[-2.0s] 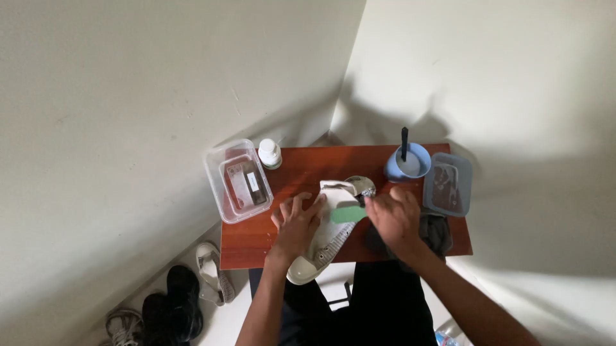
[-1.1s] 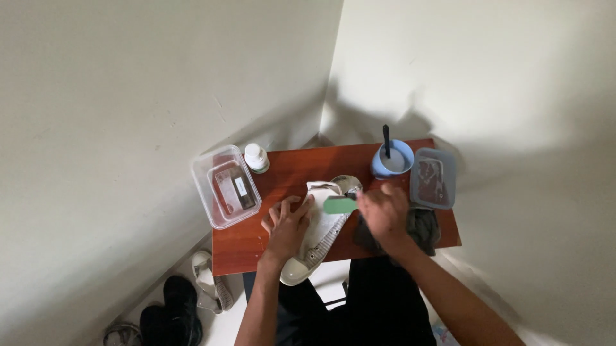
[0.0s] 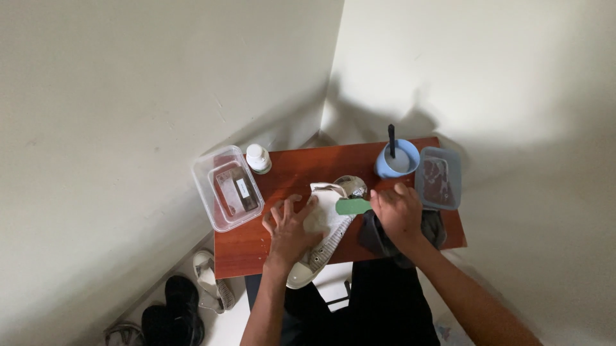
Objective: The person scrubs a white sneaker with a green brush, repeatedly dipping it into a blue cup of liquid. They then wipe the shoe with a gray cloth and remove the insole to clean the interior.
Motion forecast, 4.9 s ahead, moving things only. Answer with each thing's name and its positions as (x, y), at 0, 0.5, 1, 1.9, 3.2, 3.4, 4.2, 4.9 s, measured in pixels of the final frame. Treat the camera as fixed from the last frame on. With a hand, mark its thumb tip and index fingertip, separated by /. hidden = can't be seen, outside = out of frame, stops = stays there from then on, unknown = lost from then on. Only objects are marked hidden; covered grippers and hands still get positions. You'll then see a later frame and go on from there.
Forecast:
green scrub brush: (359, 206) (335, 215) (331, 219) (354, 213) (347, 201) (345, 207) (352, 202) (354, 199)
right hand: (373, 192)/(385, 207) (352, 199)/(360, 213) (346, 203)/(356, 217) (366, 197)/(380, 211) (362, 188)/(373, 203) (359, 196)/(370, 207) (363, 187)/(377, 201) (367, 184)/(380, 199)

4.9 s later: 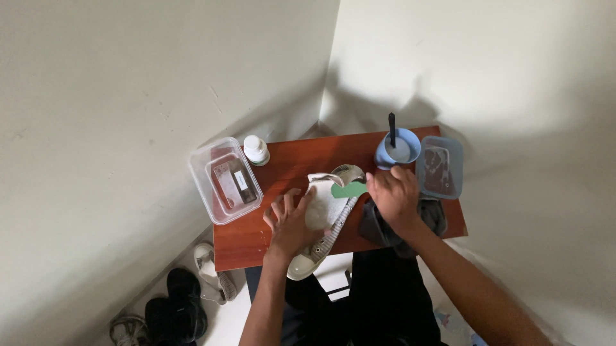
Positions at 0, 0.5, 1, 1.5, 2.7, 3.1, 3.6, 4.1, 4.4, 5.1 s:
green scrub brush: (355, 189) (337, 210) (382, 193) (405, 153) (412, 152) (414, 157) (353, 190) (338, 188) (331, 188) (352, 190)
white sneaker: (323, 222) (324, 223) (333, 212) (331, 217) stops
left hand: (327, 236)/(313, 191) (329, 235)/(314, 190) (358, 221)/(341, 186) (410, 189)/(409, 170) (404, 191)/(403, 177) (352, 204)/(354, 194) (326, 221)/(317, 187) stops
right hand: (369, 174)/(381, 189) (352, 194)/(363, 210) (395, 190)/(402, 193) (413, 150)/(422, 150) (430, 152)/(431, 152) (434, 157)/(427, 165) (359, 194)/(379, 199) (345, 193)/(364, 193) (340, 193)/(357, 191) (358, 197)/(378, 199)

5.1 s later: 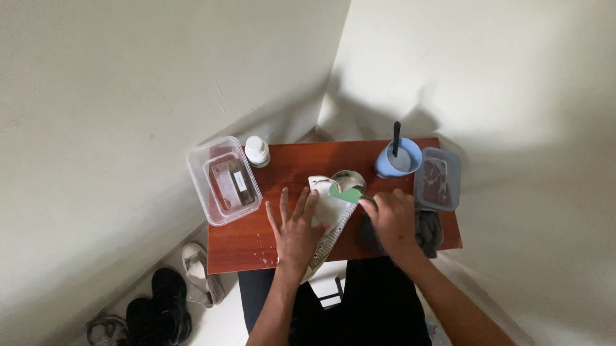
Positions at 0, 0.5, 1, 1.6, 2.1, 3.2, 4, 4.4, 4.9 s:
green scrub brush: (351, 196) (327, 185) (336, 196) (328, 186) (327, 189) (351, 195) (333, 193) (359, 204) (350, 207)
right hand: (358, 203)/(377, 207) (331, 190)/(349, 198) (343, 203)/(361, 208) (333, 192)/(352, 201) (330, 195)/(349, 200) (359, 202)/(375, 207) (339, 202)/(358, 206) (366, 211)/(384, 222) (357, 214)/(375, 225)

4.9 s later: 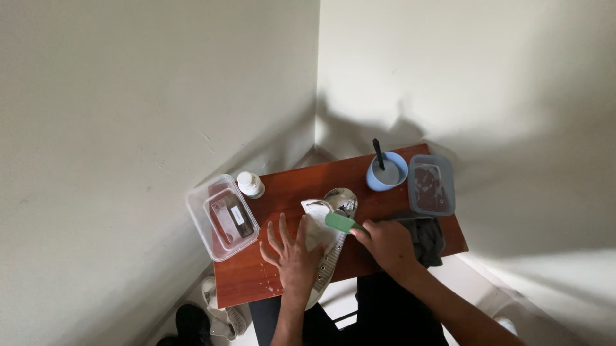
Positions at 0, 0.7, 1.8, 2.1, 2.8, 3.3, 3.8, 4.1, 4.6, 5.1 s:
green scrub brush: (346, 225) (318, 220) (350, 221) (323, 213) (351, 219) (368, 218) (325, 220) (301, 222) (306, 221) (326, 232)
left hand: (325, 248)/(305, 217) (326, 248)/(300, 224) (329, 248)/(291, 223) (328, 247)/(306, 219) (330, 246)/(305, 224) (327, 247)/(298, 227) (332, 241)/(286, 231) (303, 248)/(288, 228) (321, 238)/(284, 227) (330, 241)/(283, 228)
right hand: (352, 232)/(373, 239) (323, 226)/(337, 227) (358, 227)/(379, 233) (329, 217)/(346, 220) (358, 225)/(378, 230) (377, 224)/(396, 228) (333, 224)/(348, 221) (305, 228)/(323, 230) (309, 228)/(326, 228) (330, 238)/(346, 238)

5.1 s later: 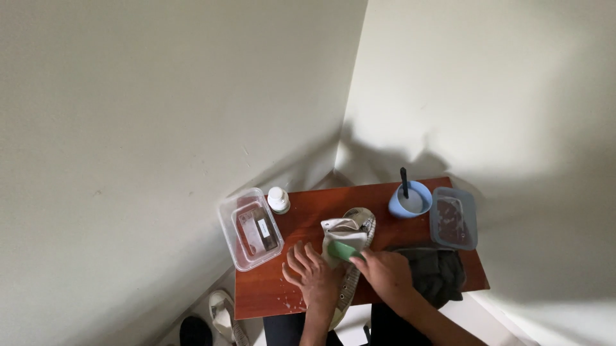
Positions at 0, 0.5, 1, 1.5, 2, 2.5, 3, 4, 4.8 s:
green scrub brush: (347, 254) (345, 251) (353, 255) (357, 252) (358, 249) (352, 252) (390, 239) (420, 204) (430, 203)
left hand: (350, 263)/(305, 246) (349, 265)/(303, 245) (346, 263)/(300, 244) (348, 267)/(301, 245) (337, 272)/(311, 258) (342, 273)/(309, 253) (362, 267)/(325, 246) (420, 243)/(418, 218) (423, 248)/(419, 223)
right hand: (352, 260)/(368, 262) (350, 257)/(364, 257) (359, 262)/(375, 263) (363, 259)/(380, 260) (365, 256)/(382, 259) (359, 258)/(376, 260) (401, 247)/(404, 255) (431, 205)/(444, 212) (441, 207)/(441, 206)

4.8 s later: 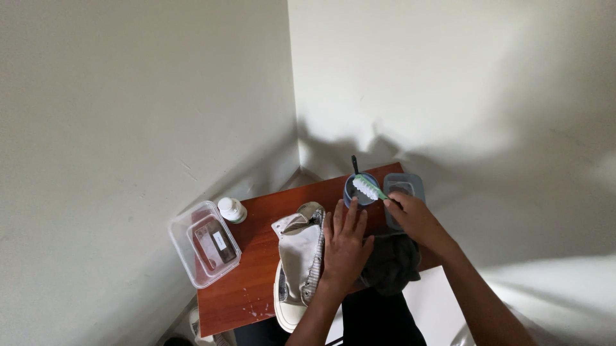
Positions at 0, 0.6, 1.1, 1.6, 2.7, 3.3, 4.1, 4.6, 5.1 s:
green scrub brush: (374, 191) (303, 253) (297, 252) (303, 247) (308, 230) (334, 227) (315, 243) (312, 250) (313, 245)
left hand: (372, 236)/(365, 212) (286, 273)/(275, 264) (290, 275)/(283, 264) (293, 274)/(285, 261) (291, 275)/(285, 264) (290, 273)/(286, 261) (285, 282)/(280, 265) (288, 284)/(279, 275) (289, 283)/(279, 272)
right hand: (382, 195)/(387, 193) (314, 254)/(326, 257) (303, 256)/(319, 259) (311, 252)/(326, 252) (310, 237)/(331, 235) (340, 234)/(356, 233) (319, 246)/(346, 247) (316, 257)/(339, 247) (318, 253)/(339, 251)

